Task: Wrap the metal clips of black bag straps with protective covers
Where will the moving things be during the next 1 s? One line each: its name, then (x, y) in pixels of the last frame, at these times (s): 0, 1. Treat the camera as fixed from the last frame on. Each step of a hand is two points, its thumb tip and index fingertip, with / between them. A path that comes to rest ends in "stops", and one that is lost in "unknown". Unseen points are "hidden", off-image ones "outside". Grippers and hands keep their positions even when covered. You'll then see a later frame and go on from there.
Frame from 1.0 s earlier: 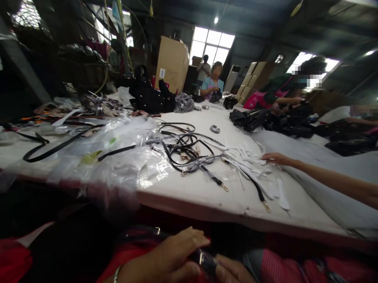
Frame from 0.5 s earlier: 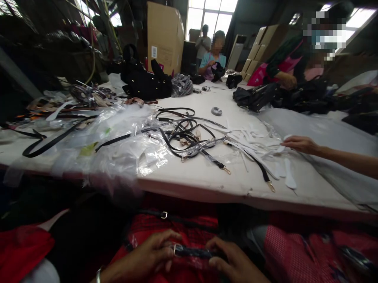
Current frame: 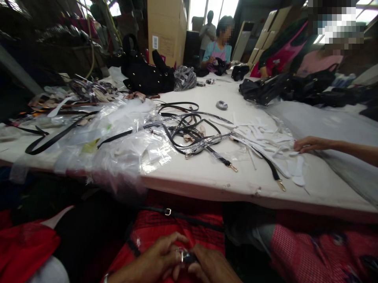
black bag strap with gold buckle: (187, 257) (172, 252)
left hand: (187, 253)/(191, 247) (169, 249)/(161, 255)
right hand: (192, 269)/(189, 265) (171, 266)/(178, 254)

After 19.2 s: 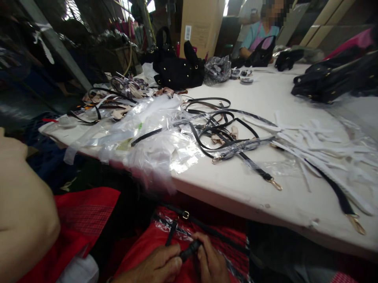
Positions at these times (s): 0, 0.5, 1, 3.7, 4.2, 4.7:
black bag strap with gold buckle: (189, 252) (186, 251) (193, 258) (168, 219) (175, 226) (185, 242)
right hand: (197, 248)/(192, 240) (199, 239)/(195, 244) (208, 235)/(201, 239) unknown

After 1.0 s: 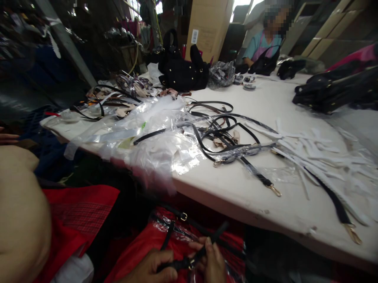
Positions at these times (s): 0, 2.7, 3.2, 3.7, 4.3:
black bag strap with gold buckle: (191, 260) (168, 219) (174, 227) (184, 244) (181, 249)
left hand: (180, 274)/outside (163, 210)/(163, 212) (170, 219)/(170, 221) (186, 252)/(184, 248) (187, 254)/(186, 253)

